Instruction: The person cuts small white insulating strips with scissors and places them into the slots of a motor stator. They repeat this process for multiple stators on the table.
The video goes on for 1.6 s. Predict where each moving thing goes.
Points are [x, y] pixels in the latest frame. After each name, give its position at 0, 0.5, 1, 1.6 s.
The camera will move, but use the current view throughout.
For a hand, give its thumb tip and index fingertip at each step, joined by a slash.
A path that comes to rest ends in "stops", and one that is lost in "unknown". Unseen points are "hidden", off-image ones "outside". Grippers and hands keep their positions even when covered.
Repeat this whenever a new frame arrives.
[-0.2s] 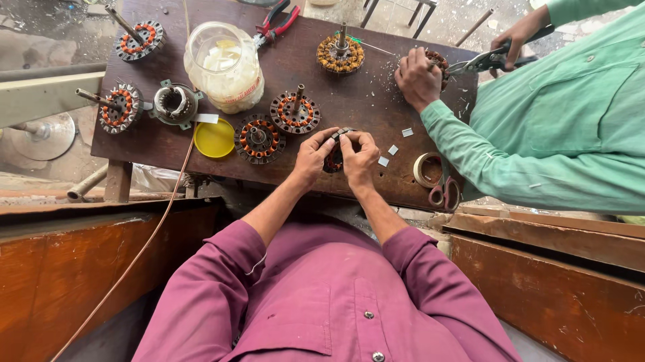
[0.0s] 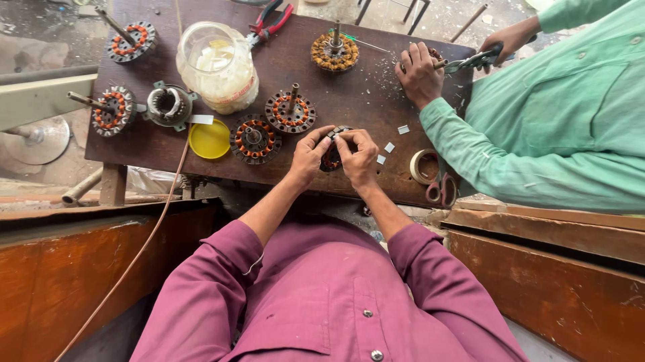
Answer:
scissors with reddish handles: [441, 183] [439, 177] [385, 200] [386, 185]
small white insulating strip: [334, 135] [340, 132] [369, 149] [375, 161]
left hand: [330, 138]/[334, 126] [335, 134]/[339, 123] [362, 148]/[366, 140] [368, 154]/[373, 149]
right hand: [338, 140]/[340, 138] [432, 186]/[448, 172] [362, 222]/[379, 173] [361, 217]/[383, 172]

